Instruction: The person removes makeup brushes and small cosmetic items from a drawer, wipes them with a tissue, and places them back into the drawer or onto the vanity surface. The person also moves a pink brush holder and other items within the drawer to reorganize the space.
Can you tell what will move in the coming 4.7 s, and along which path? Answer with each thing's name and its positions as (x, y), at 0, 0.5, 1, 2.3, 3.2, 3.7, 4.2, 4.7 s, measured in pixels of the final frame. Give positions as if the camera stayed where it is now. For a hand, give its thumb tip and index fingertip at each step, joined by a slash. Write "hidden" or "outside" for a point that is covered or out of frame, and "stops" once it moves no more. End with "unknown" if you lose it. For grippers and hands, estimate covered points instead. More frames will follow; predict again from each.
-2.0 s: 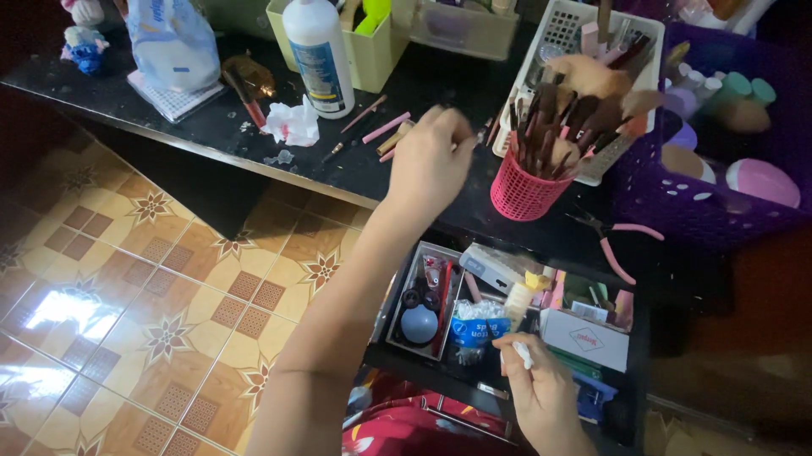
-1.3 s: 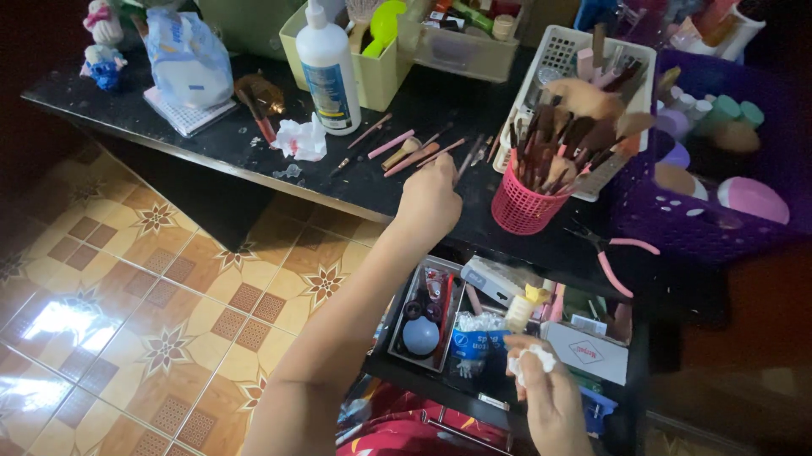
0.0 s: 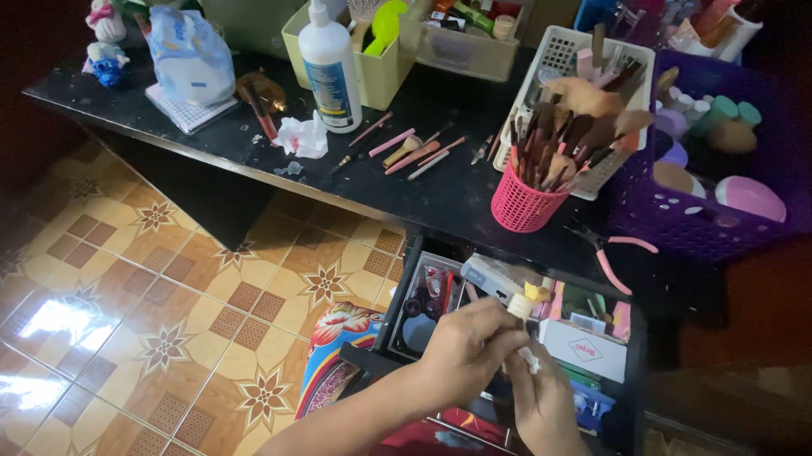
crumpled white tissue: (527, 358) (537, 358) (529, 362) (525, 359) (559, 360) (534, 356) (536, 357) (525, 356)
slim gray-brown makeup brush: (537, 302) (513, 239) hidden hidden hidden hidden hidden hidden
slim pale pink makeup brush: (428, 165) (428, 165) (428, 165) (445, 158) (560, 322) (533, 162) hidden hidden
left hand: (525, 334)/(518, 335) (511, 224)/(495, 223) (554, 169)/(541, 169) (424, 155)/(431, 147) (575, 333)/(599, 297) (511, 164)/(505, 152) (520, 149)/(525, 135) (427, 164)/(428, 153)
right hand: (516, 356)/(506, 354) (522, 354)/(505, 362) (523, 355)/(503, 368) (520, 353)/(498, 364) (550, 355)/(533, 380) (530, 352)/(504, 352) (530, 352)/(503, 354) (523, 352)/(497, 353)

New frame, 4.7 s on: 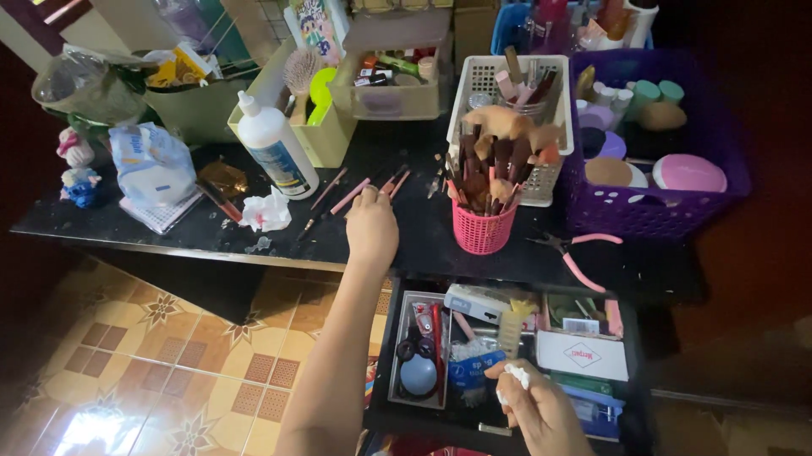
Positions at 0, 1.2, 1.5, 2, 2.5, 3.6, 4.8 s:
crumpled white tissue: (514, 379) (536, 366) (545, 364) (518, 386) (510, 379) (505, 378) (532, 368)
slim coral makeup brush: (398, 185) (458, 270) (548, 343) (499, 296) (434, 234) hidden hidden
bright pink makeup brush: (349, 196) (349, 196) (349, 196) (349, 196) (349, 196) (349, 196) (533, 343)
left hand: (385, 210)/(384, 198) (443, 312)/(448, 307) (516, 383)/(531, 365) (518, 372)/(515, 374) (394, 234)/(405, 226) (335, 209)/(343, 206) (502, 385)/(504, 375)
right hand: (509, 375)/(488, 382) (528, 370)/(512, 338) (539, 367)/(510, 347) (502, 379)/(483, 348) (499, 380)/(483, 393) (496, 373)/(490, 393) (533, 365)/(514, 329)

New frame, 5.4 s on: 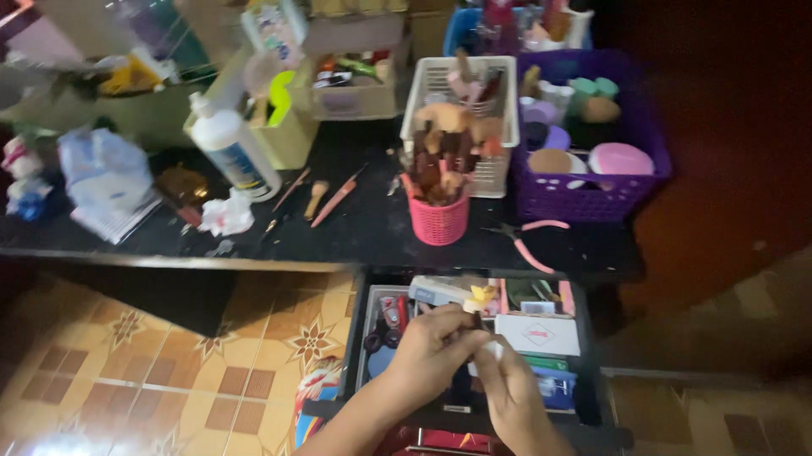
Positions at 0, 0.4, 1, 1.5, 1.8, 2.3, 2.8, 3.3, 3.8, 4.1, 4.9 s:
crumpled white tissue: (492, 351) (494, 355) (484, 361) (487, 362) (487, 361) (486, 359) (493, 355) (509, 350) (489, 364) (480, 370) (479, 371)
bright pink makeup brush: (479, 321) (478, 320) (403, 173) hidden hidden hidden hidden hidden hidden hidden hidden
thin rose-gold makeup brush: (291, 189) (291, 189) (291, 189) (291, 189) (293, 186) (296, 182) (290, 170) (490, 327) hidden hidden hidden
left hand: (487, 334)/(478, 338) (467, 300)/(456, 320) (388, 166)/(386, 161) (423, 180)/(422, 163) (305, 179)/(298, 176) (272, 206)/(278, 200) (281, 200)/(284, 191) (475, 353)/(482, 348) (472, 348)/(471, 326) (460, 345)/(460, 347) (411, 188)/(422, 188)
right hand: (484, 347)/(466, 349) (489, 357)/(475, 357) (480, 363)/(468, 379) (484, 363)/(472, 378) (484, 361)/(471, 376) (484, 358)/(471, 375) (490, 353)/(474, 365) (509, 346)/(494, 347) (482, 365)/(469, 364) (468, 372)/(460, 369) (472, 365)/(463, 383)

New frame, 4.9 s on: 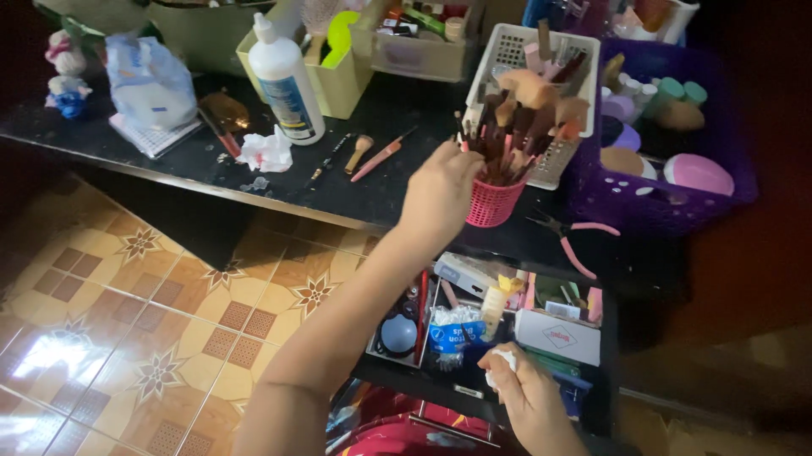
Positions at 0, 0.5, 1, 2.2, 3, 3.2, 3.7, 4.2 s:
crumpled white tissue: (501, 364) (503, 365) (500, 368) (534, 364) (501, 374) (504, 374) stops
thick salmon-pink makeup brush: (377, 160) (385, 156) (394, 153) hidden (455, 156) hidden hidden hidden
left hand: (474, 162)/(484, 164) (422, 147)/(426, 135) (376, 176)/(383, 158) (513, 338)/(510, 299) (425, 148)/(429, 139) (477, 137)/(482, 133) (407, 103)/(415, 89) (393, 165)/(398, 154)
right hand: (496, 356)/(481, 371) (497, 356)/(482, 369) (497, 356)/(481, 372) (525, 353)/(532, 335) (489, 362)/(475, 363) (491, 361)/(475, 362) (493, 363)/(478, 359) (484, 362)/(478, 357)

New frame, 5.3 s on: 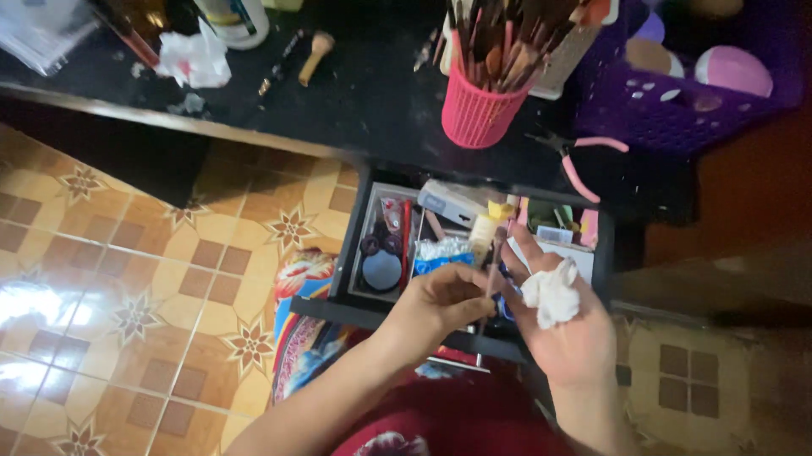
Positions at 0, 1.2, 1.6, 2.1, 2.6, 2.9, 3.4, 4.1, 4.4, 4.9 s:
crumpled white tissue: (552, 293) (535, 291) (487, 310) (503, 299) (493, 303) (498, 302) (496, 300) (516, 286) (489, 310) (503, 292)
thin mauve makeup brush: (494, 272) (518, 275) (463, 281) (436, 225) outside hidden hidden hidden hidden hidden
thin black and gold makeup brush: hidden hidden hidden hidden hidden hidden hidden (377, 93) (416, 158) (482, 269)
left hand: (491, 303)/(490, 291) (488, 301)/(487, 293) (468, 298)/(470, 295) (452, 247)/(452, 248) (449, 18)/outside (481, 55)/(485, 9) (317, 34)/(310, 13) (354, 148)/(345, 113) (452, 296)/(463, 260) (494, 287)/(484, 278)
right hand: (565, 267)/(524, 237) (523, 289)/(505, 288) (478, 315)/(460, 299) (502, 302)/(484, 315) (493, 307)/(477, 313) (494, 301)/(481, 306) (494, 299)/(481, 308) (510, 287)/(491, 281) (485, 308)/(488, 273) (494, 294)/(489, 276)

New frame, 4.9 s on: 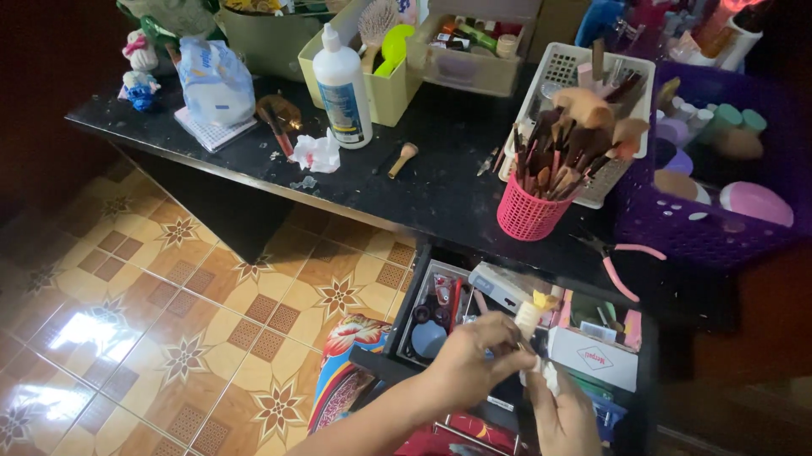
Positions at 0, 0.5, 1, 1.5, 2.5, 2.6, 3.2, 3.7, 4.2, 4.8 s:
crumpled white tissue: (543, 375) (548, 378) (542, 379) (542, 382) (543, 380) (542, 380) (543, 377) (558, 366) (575, 376) (538, 378)
thin black and gold makeup brush: (524, 345) (517, 331) (499, 133) (518, 161) hidden hidden hidden hidden hidden hidden
thin peach-pink makeup brush: hidden hidden hidden hidden hidden hidden (483, 148) (473, 241) (562, 353) (515, 346)
left hand: (535, 360)/(526, 351) (513, 316)/(503, 324) (513, 151)/(502, 121) (534, 176)/(530, 172) (488, 165)/(488, 161) (495, 161)/(492, 164) (466, 164)/(464, 159) (469, 281)/(469, 280) (534, 372)/(526, 353) (525, 355)/(505, 357)
right hand: (534, 374)/(530, 358) (537, 372)/(527, 383) (539, 374)/(520, 385) (540, 376)/(520, 385) (536, 378)/(518, 391) (536, 377)/(518, 387) (535, 375)/(518, 389) (550, 364)/(533, 358) (568, 371)/(545, 373) (530, 378)/(522, 382)

